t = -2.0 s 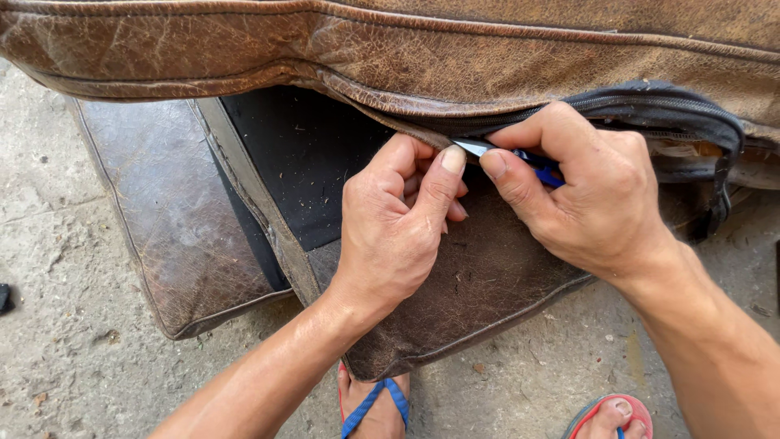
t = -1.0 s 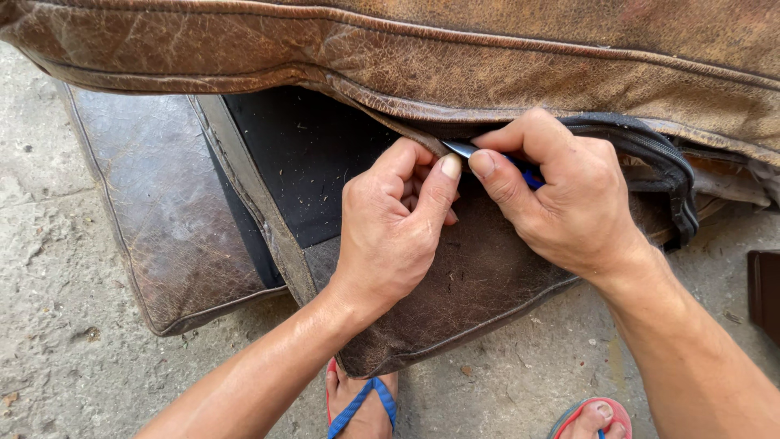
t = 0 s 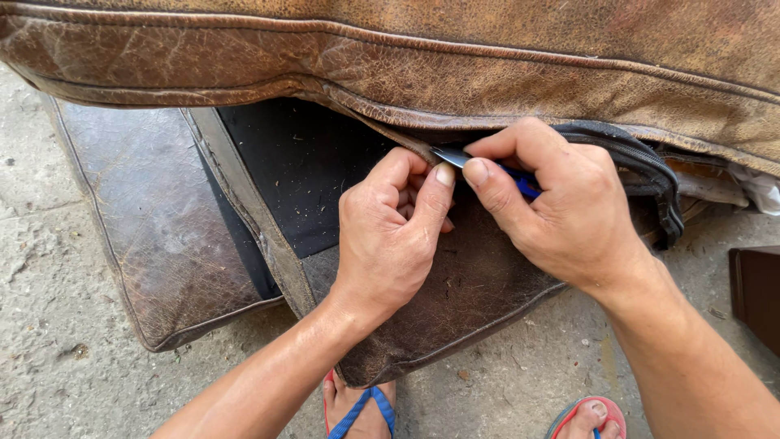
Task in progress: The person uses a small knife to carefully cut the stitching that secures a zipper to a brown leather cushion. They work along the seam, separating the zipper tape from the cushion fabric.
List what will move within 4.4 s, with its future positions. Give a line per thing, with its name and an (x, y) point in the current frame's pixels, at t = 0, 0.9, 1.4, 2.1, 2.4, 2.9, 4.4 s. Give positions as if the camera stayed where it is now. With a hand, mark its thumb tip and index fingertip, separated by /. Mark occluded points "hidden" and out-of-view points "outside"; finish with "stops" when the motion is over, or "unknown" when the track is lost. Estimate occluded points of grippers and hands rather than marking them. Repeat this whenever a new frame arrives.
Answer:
blue-handled thread snips: (495, 171) (480, 169) (496, 175) (473, 168) (531, 182) (537, 212) (587, 101)
black zipper tape: (628, 149) (628, 149) (628, 149) (628, 149) (628, 149) (530, 170) (551, 131)
tan-brown leather cushion: (414, 59) (405, 52) (407, 52) (404, 52) (410, 51) (424, 49) (447, 34)
left hand: (451, 170)/(448, 179) (450, 172)/(444, 186) (450, 175)/(445, 190) (447, 176)/(441, 188) (443, 177)/(440, 192) (446, 173)/(442, 192) (509, 115)/(521, 115)
right hand: (472, 164)/(481, 152) (457, 160)/(463, 148) (474, 167)/(479, 155) (450, 162)/(460, 154) (507, 175)/(517, 153) (524, 202)/(548, 180) (562, 105)/(578, 90)

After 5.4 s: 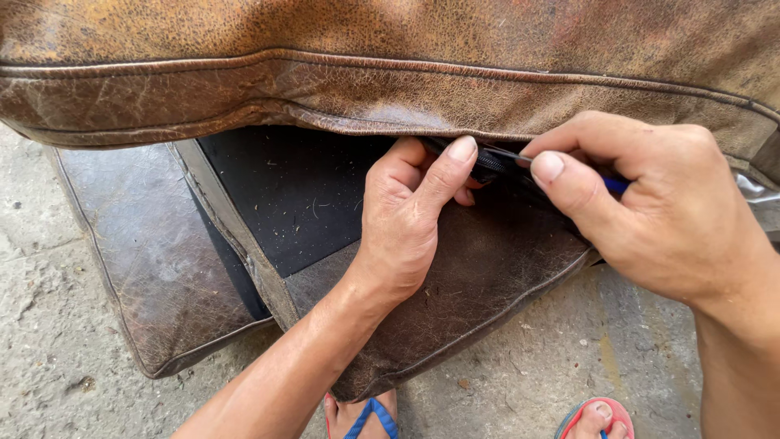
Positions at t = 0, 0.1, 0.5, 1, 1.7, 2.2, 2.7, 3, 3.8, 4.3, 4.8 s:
blue-handled thread snips: (567, 171) (564, 167) (556, 165) (554, 170) (550, 178) (544, 174) (539, 182) (538, 181) (529, 183) (523, 183) (517, 182)
black zipper tape: (492, 163) (493, 163) (491, 164) (490, 163) (491, 179) (490, 178) (485, 191) (485, 191) (478, 211) (477, 212) (460, 228)
left hand: (464, 151)/(471, 167) (463, 151)/(470, 167) (462, 153)/(469, 168) (460, 154)/(469, 167) (457, 163)/(467, 178) (456, 164)/(465, 180) (455, 173)/(462, 190) (455, 177)/(465, 185) (455, 186)/(463, 200) (458, 186)/(463, 203) (443, 196)/(450, 218)
right hand: (544, 167)/(539, 157) (542, 159)/(539, 156) (534, 155)/(538, 156) (530, 160)/(532, 157) (531, 172)/(533, 166) (521, 169)/(523, 166) (518, 177)/(519, 171) (516, 178)/(517, 174) (508, 177)/(509, 171) (501, 177)/(502, 173) (496, 177)/(498, 173)

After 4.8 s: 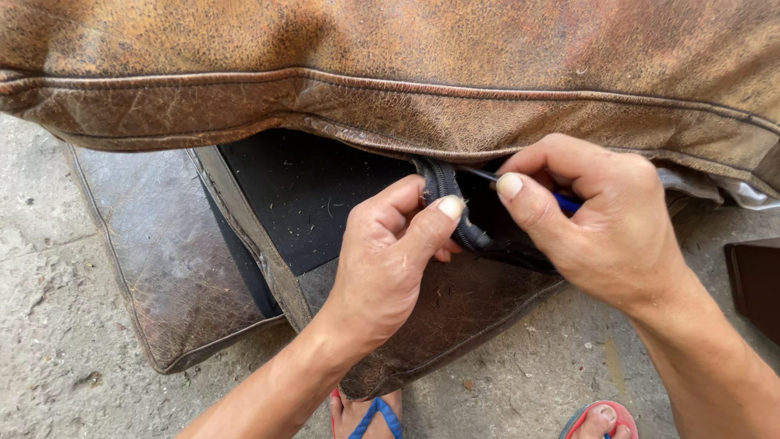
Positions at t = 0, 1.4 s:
blue-handled thread snips: (526, 189) (502, 193)
black zipper tape: (470, 234) (442, 266)
left hand: (454, 202)/(459, 223) (430, 232)/(418, 263)
right hand: (506, 184)/(508, 179) (480, 187)/(484, 179)

